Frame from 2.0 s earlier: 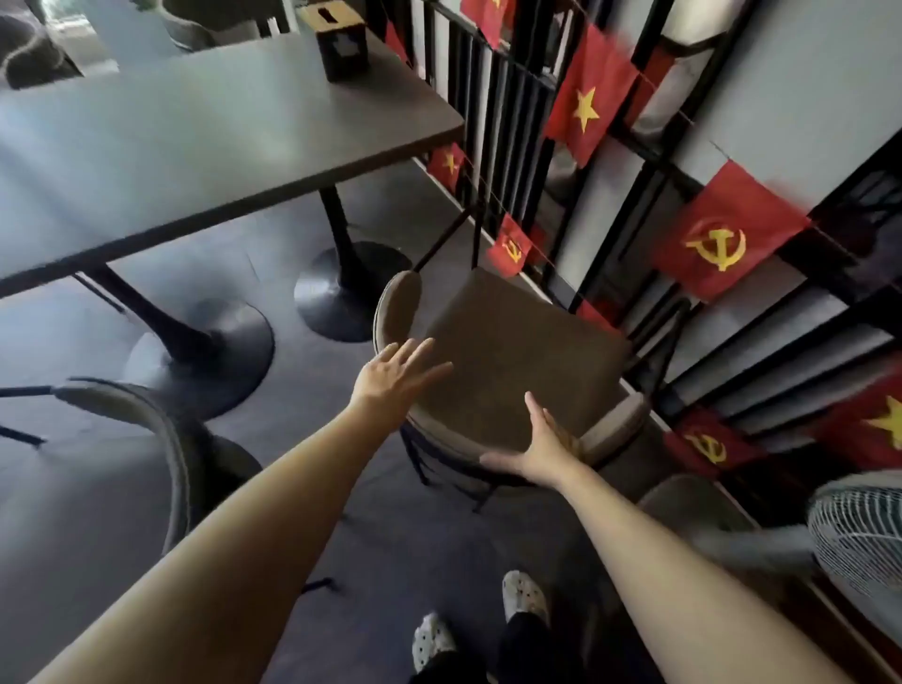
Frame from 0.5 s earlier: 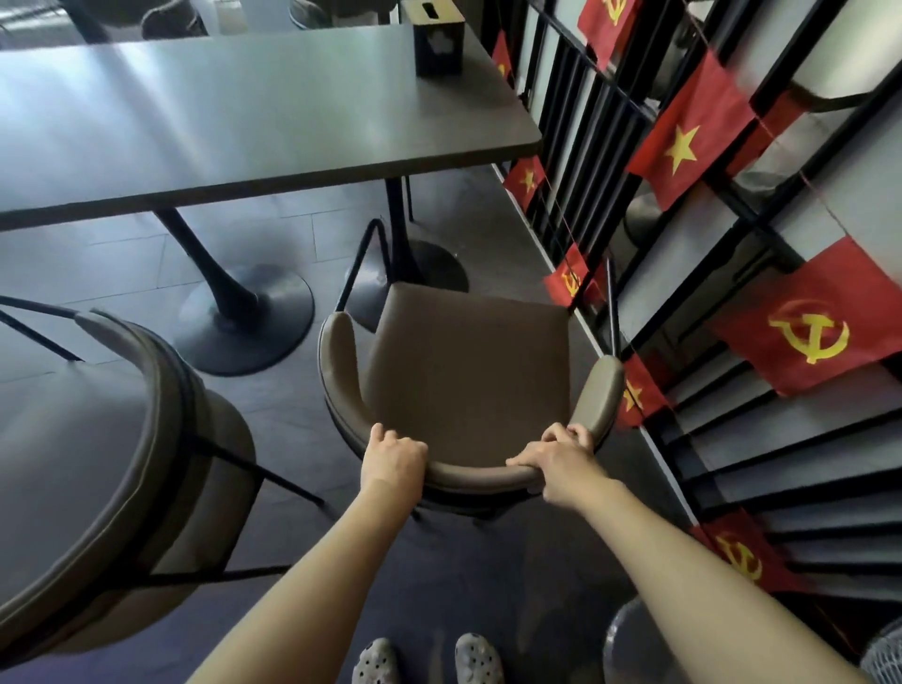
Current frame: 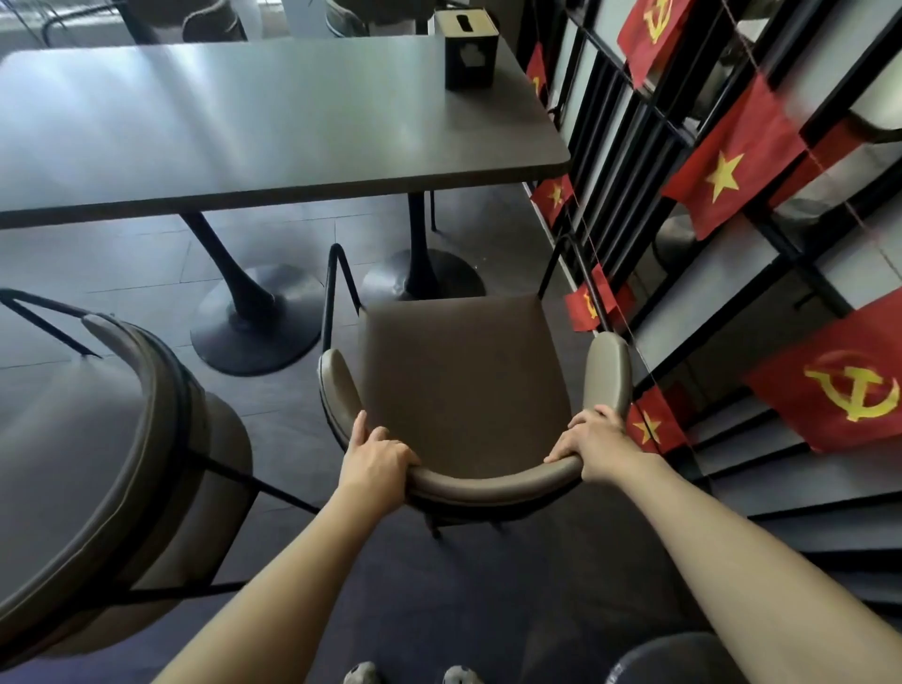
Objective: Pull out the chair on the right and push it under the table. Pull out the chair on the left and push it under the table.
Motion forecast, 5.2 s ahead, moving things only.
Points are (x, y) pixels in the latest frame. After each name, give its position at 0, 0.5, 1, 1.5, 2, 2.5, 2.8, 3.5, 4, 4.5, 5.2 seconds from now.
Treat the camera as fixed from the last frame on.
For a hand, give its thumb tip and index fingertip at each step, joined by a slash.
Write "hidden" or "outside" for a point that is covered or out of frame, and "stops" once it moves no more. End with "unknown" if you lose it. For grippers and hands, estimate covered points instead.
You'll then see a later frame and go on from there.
taupe padded armchair with black frame: (465, 395) (476, 393) (487, 391) stops
taupe padded armchair with black frame: (99, 479) (99, 479) (99, 479) (99, 479) (41, 501) (49, 501) (42, 497) (54, 455) (27, 442) (1, 440) outside
left hand: (401, 464)/(420, 454) (427, 474)/(449, 461) (429, 472)/(430, 434) (91, 558)/(68, 510) outside (37, 621)/(12, 625) (5, 637)/outside outside outside outside outside
right hand: (587, 462)/(538, 455) (617, 441)/(563, 437) (558, 454)/(527, 442) (206, 502)/(192, 463) (111, 515)/(73, 490) (126, 481)/(131, 482) (113, 489)/(123, 495) outside/(11, 566) outside outside outside

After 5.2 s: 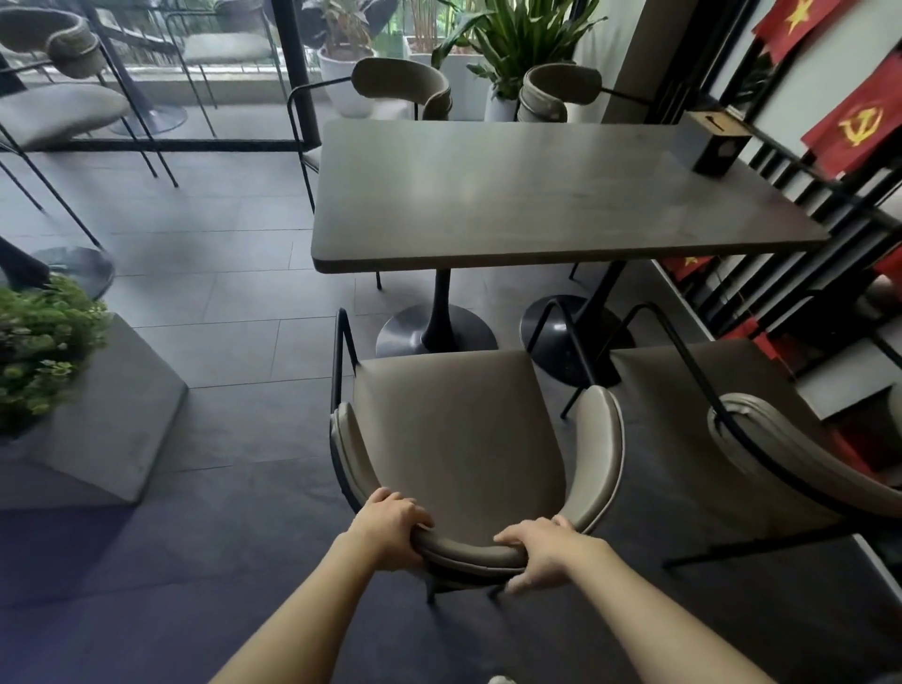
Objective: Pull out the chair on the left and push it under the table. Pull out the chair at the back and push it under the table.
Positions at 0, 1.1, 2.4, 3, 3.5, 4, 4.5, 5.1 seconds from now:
taupe padded armchair with black frame: (465, 451) (455, 97) stops
left hand: (428, 559)/(432, 521) (220, 197)/(209, 179) (251, 4)/outside outside outside outside outside (439, 6)/(450, 10)
right hand: (508, 586)/(497, 539) (293, 198)/(312, 191) (293, 5)/(306, 9) outside outside outside outside (428, 21)/(430, 30)

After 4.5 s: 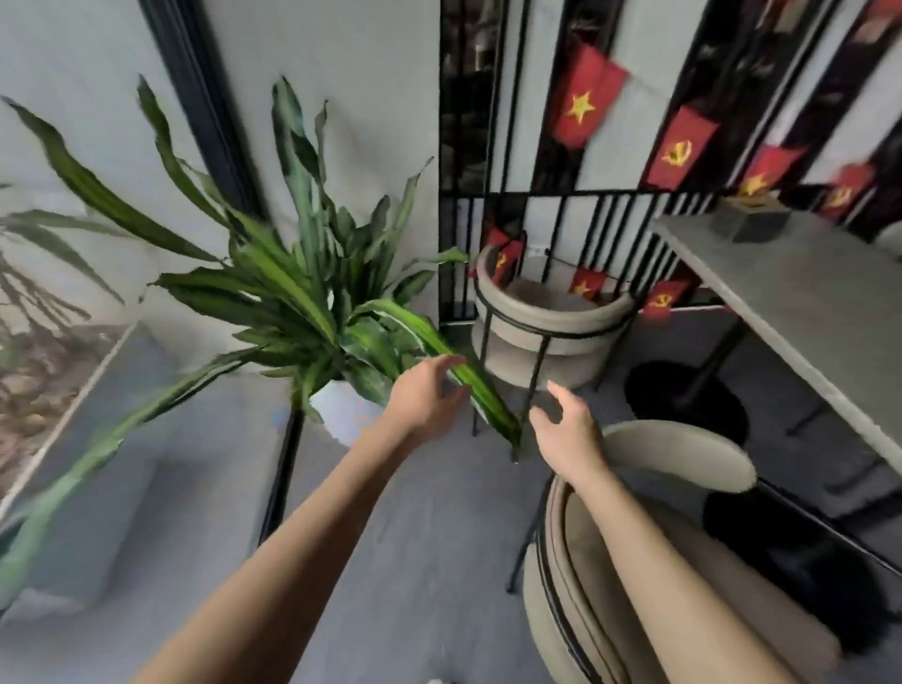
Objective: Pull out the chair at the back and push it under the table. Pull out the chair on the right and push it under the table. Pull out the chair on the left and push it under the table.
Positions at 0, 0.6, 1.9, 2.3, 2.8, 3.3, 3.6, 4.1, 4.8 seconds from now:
taupe padded armchair with black frame: (662, 564) (662, 564) (658, 550) (657, 519) (661, 522) (658, 526) (660, 529) (666, 537) (666, 537)
taupe padded armchair with black frame: (547, 322) (547, 322) (547, 322) (547, 322) (547, 322) (547, 322) (547, 322) (547, 322) (535, 285)
left hand: (465, 389)/(464, 363) (642, 369)/(656, 353) (573, 443)/(582, 448) (570, 458)/(576, 459) (582, 480)/(589, 476) (574, 471)/(587, 462) (573, 470)/(586, 464) (602, 391)/(621, 389) (497, 307)/(510, 301)
right hand: (535, 408)/(547, 383) (637, 408)/(673, 409) (558, 479)/(577, 479) (577, 502)/(590, 494) (606, 534)/(619, 518) (599, 523)/(614, 512) (593, 518)/(614, 511) (612, 411)/(626, 418) (535, 322)/(546, 309)

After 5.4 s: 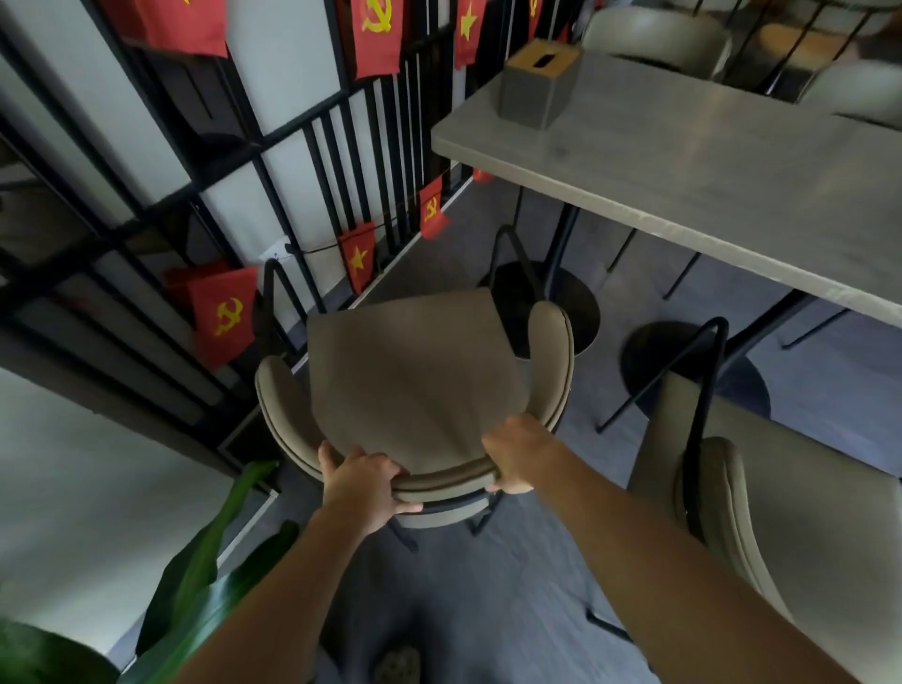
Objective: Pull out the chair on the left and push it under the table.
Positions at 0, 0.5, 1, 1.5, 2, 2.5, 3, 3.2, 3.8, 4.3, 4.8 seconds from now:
taupe padded armchair with black frame: (416, 388) (440, 372) (461, 364) (458, 355) (462, 364) (478, 366) (497, 363) (498, 362) (500, 363) (495, 366) (461, 354)
left hand: (426, 498)/(405, 473) (368, 464)/(375, 433) (372, 432)/(379, 410) (404, 375)/(397, 337) (370, 350)/(321, 308) (387, 350)/(343, 303) (421, 353)/(368, 292) (419, 352)/(368, 291) (410, 345)/(369, 285) (415, 353)/(379, 287) (736, 484)/(686, 421)
right hand: (485, 485)/(499, 453) (432, 476)/(457, 451) (423, 458)/(456, 451) (430, 408)/(470, 381) (526, 437)/(603, 432) (548, 438)/(616, 423) (572, 422)/(640, 409) (575, 421)/(640, 409) (567, 415)/(635, 403) (566, 391)/(632, 403) (775, 524)/(802, 504)

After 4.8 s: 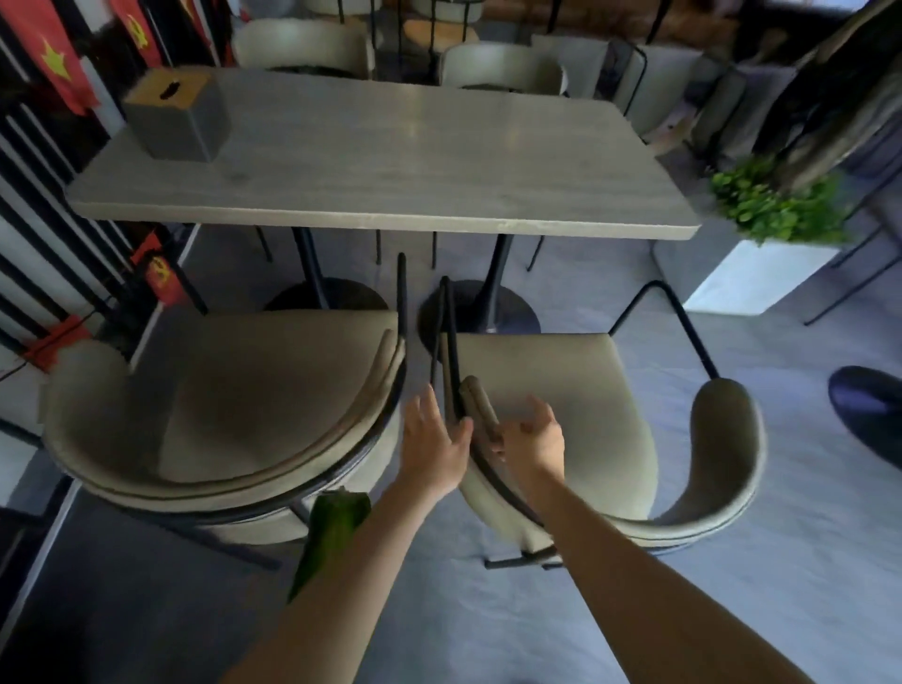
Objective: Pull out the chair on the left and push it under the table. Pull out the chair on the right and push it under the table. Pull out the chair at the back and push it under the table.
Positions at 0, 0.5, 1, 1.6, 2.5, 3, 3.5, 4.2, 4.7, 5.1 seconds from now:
taupe padded armchair with black frame: (578, 437) (553, 435) (549, 428) (536, 406) (550, 405) (579, 341) stops
left hand: (469, 415)/(423, 383) (512, 455)/(477, 396) (493, 437)/(462, 381) (464, 412)/(435, 352) (490, 414)/(450, 349) (686, 241)/(659, 214) (789, 115)/(758, 104) (672, 46)/(641, 52) (621, 39)/(600, 36) (572, 12)/(549, 22)
right hand: (508, 428)/(525, 399) (723, 467)/(767, 426) (709, 458)/(744, 410) (671, 426)/(713, 377) (683, 417)/(716, 370) (729, 232)/(735, 213) (826, 116)/(816, 103) (685, 33)/(674, 31) (629, 14)/(616, 14) outside

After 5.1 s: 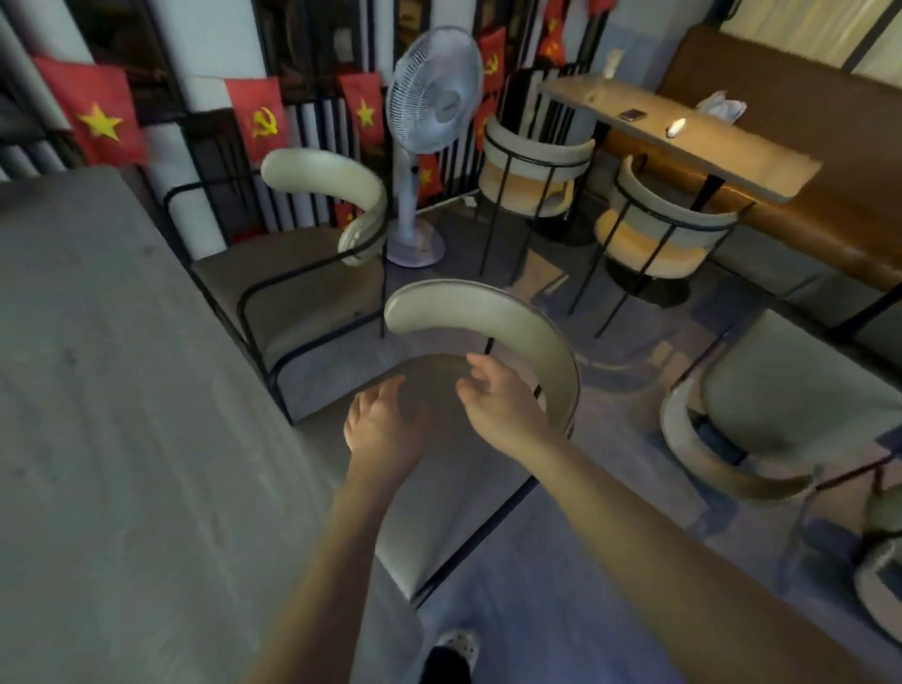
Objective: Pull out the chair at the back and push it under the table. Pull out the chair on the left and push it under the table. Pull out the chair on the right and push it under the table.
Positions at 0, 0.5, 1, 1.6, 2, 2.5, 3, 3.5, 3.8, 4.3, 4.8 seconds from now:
taupe padded armchair with black frame: (437, 437) (437, 437) (437, 437) (437, 437) (437, 437) (447, 418) (439, 394) (431, 378) (433, 368) (447, 354) (447, 354)
left hand: (427, 406)/(401, 381) (429, 310)/(397, 300) (481, 346)/(445, 349) (565, 356)/(546, 376) (557, 357)/(555, 388) (558, 373)/(580, 404) (534, 362)/(550, 389) (514, 363)/(527, 391) (510, 366)/(523, 394) (494, 322)/(480, 341) (426, 191)/(404, 207)
right hand: (456, 370)/(463, 346) (451, 274)/(439, 260) (463, 305)/(436, 300) (522, 319)/(488, 320) (501, 303)/(472, 306) (476, 302)/(443, 276) (455, 294)/(418, 266) (437, 292)/(401, 266) (432, 293)/(397, 266) (442, 272)/(412, 263) (408, 174)/(382, 169)

